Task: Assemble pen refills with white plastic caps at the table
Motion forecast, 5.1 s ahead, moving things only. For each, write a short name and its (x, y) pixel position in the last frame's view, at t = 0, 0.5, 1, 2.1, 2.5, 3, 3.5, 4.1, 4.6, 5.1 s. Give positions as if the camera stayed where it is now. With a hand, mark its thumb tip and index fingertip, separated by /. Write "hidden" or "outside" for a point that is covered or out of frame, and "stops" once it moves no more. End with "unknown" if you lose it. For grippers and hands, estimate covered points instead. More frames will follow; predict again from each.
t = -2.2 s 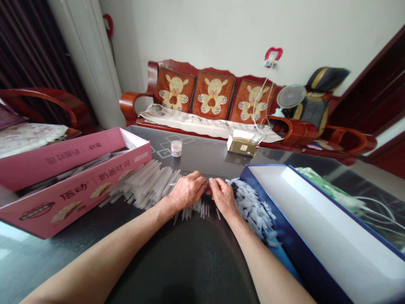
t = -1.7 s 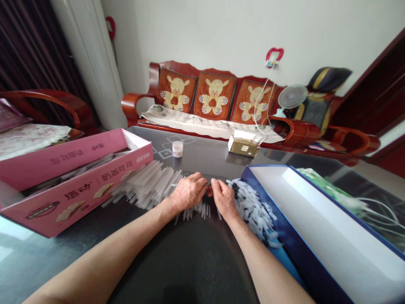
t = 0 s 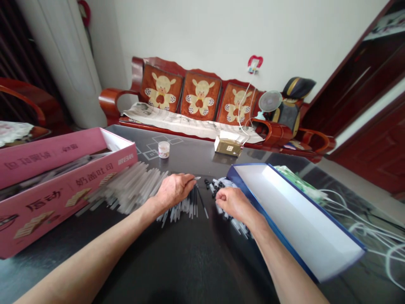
translucent white pen barrel: (189, 181) (194, 185) (201, 193) (201, 195) (202, 196) (204, 197) (207, 196) (259, 177) hidden hidden
left hand: (195, 181)/(195, 181) (196, 186)/(195, 188) (202, 194)/(204, 191) (199, 197)/(198, 198) (201, 198)/(199, 199) (202, 198)/(200, 199) (204, 196)/(201, 197) (192, 182)/(202, 169) (186, 176)/(194, 167) (179, 168)/(184, 161)
right hand: (220, 200)/(218, 203) (219, 208)/(219, 211) (213, 200)/(211, 196) (213, 200)/(209, 195) (213, 200)/(209, 195) (214, 199)/(209, 196) (210, 203)/(206, 196) (270, 181)/(266, 182) (257, 186)/(254, 193) (217, 183)/(213, 183)

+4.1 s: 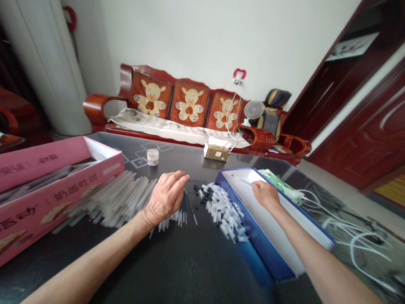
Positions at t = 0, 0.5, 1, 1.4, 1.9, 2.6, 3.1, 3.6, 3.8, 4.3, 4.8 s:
translucent white pen barrel: hidden hidden hidden hidden hidden hidden (172, 191) (186, 186) (187, 188) (180, 187) hidden
left hand: (180, 190)/(190, 177) (174, 184)/(182, 175) (167, 176)/(172, 169) (144, 172)/(145, 174) (157, 191)/(156, 188) (155, 192)/(157, 189) (173, 181)/(173, 177) (178, 183)/(174, 180) (179, 185)/(176, 183) (181, 190)/(183, 186) (181, 190)/(180, 186)
right hand: (254, 185)/(251, 186) (242, 190)/(240, 197) (205, 190)/(201, 190) (196, 198)/(192, 195) (199, 195)/(195, 192) (198, 196)/(193, 193) (215, 187)/(212, 181) (205, 188)/(201, 186) (201, 191)/(201, 189) (192, 201)/(193, 206) (196, 204)/(196, 209)

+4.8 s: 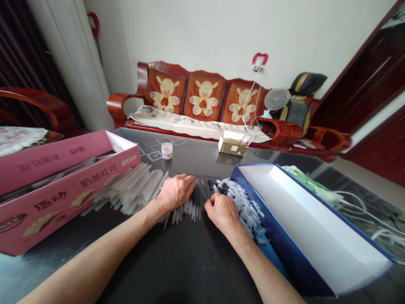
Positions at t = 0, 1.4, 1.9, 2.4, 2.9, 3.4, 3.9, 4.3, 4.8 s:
black ink pen refill: (206, 195) (210, 185) (205, 185) hidden hidden hidden hidden hidden hidden
left hand: (195, 183)/(194, 180) (200, 190)/(201, 187) (201, 187)/(200, 188) (200, 189)/(206, 182) (196, 188)/(204, 181) (200, 189)/(204, 184) (201, 191)/(204, 190) (201, 192)/(203, 192) (200, 190)/(200, 189)
right hand: (210, 199)/(211, 204) (226, 181)/(219, 182) (221, 181)/(220, 182) (217, 182)/(213, 183) (211, 200)/(207, 201) (208, 189)/(209, 185) (207, 189)/(208, 185) stops

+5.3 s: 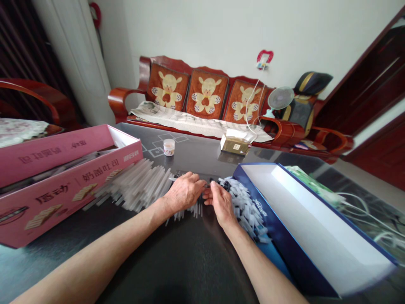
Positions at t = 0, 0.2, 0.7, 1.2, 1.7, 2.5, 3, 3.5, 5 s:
translucent white pen barrel: (188, 182) (188, 183) (188, 183) (188, 183) (203, 171) (190, 170) (196, 180) (198, 181) (205, 187)
left hand: (203, 188)/(204, 186) (204, 188)/(203, 187) (203, 188)/(203, 188) (204, 189)/(201, 190) (201, 173)/(198, 178) (196, 167)/(198, 169) (203, 179)/(204, 184) (204, 181)/(202, 189) (205, 189)/(200, 196)
right hand: (212, 183)/(207, 189) (210, 186)/(208, 186) (209, 186)/(206, 188) (208, 184)/(204, 190) (219, 181)/(212, 187) (227, 180)/(224, 180) (222, 199)/(225, 197) (224, 199)/(222, 198) (215, 184)/(217, 181)

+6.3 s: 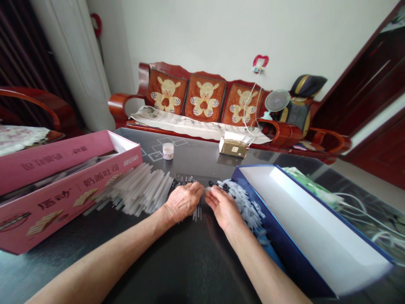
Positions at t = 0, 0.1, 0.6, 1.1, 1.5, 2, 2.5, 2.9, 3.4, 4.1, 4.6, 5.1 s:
translucent white pen barrel: (203, 191) (203, 191) (203, 191) (213, 185) (273, 183) hidden hidden hidden hidden hidden hidden hidden
translucent white pen barrel: hidden hidden hidden hidden hidden hidden hidden hidden hidden (183, 174) (188, 172) (192, 173)
white plastic pen cap: (207, 193) (207, 193) (207, 194) (221, 190) hidden hidden hidden hidden hidden hidden hidden hidden
left hand: (197, 195)/(198, 197) (197, 195)/(198, 197) (198, 194)/(199, 196) (199, 188)/(209, 179) (192, 183)/(201, 172) (169, 160)/(173, 155) (167, 179)/(166, 177) (164, 181)/(169, 178) (168, 172)/(172, 173) (180, 173)/(182, 169) (185, 174)/(185, 173) (189, 179)/(192, 173)
right hand: (211, 187)/(214, 188) (211, 187)/(214, 188) (211, 188)/(213, 189) (217, 187)/(215, 184) (280, 191)/(279, 195) (268, 195)/(272, 205) (213, 184)/(207, 182) (206, 193)/(200, 190) (210, 193)/(204, 188) (207, 198)/(205, 193) (213, 192)/(208, 186) (219, 179)/(218, 174)

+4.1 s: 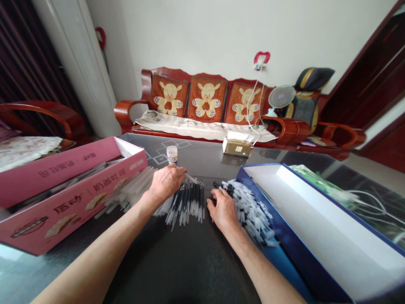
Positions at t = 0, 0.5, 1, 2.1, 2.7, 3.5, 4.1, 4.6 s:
translucent white pen barrel: (187, 176) (192, 174) (196, 175) hidden hidden hidden hidden hidden
left hand: (184, 175)/(186, 171) (189, 176)/(189, 175) (193, 180)/(196, 174) (207, 191)/(208, 186) (205, 191)/(213, 181) (200, 189)/(208, 180) (201, 188)/(205, 181) (203, 190)/(205, 188)
right hand: (212, 199)/(210, 194) (217, 193)/(213, 187) (222, 180)/(221, 175) (212, 185)/(207, 176) (227, 178)/(228, 179) (224, 195)/(216, 193) (217, 206)/(214, 209) (211, 186)/(212, 184)

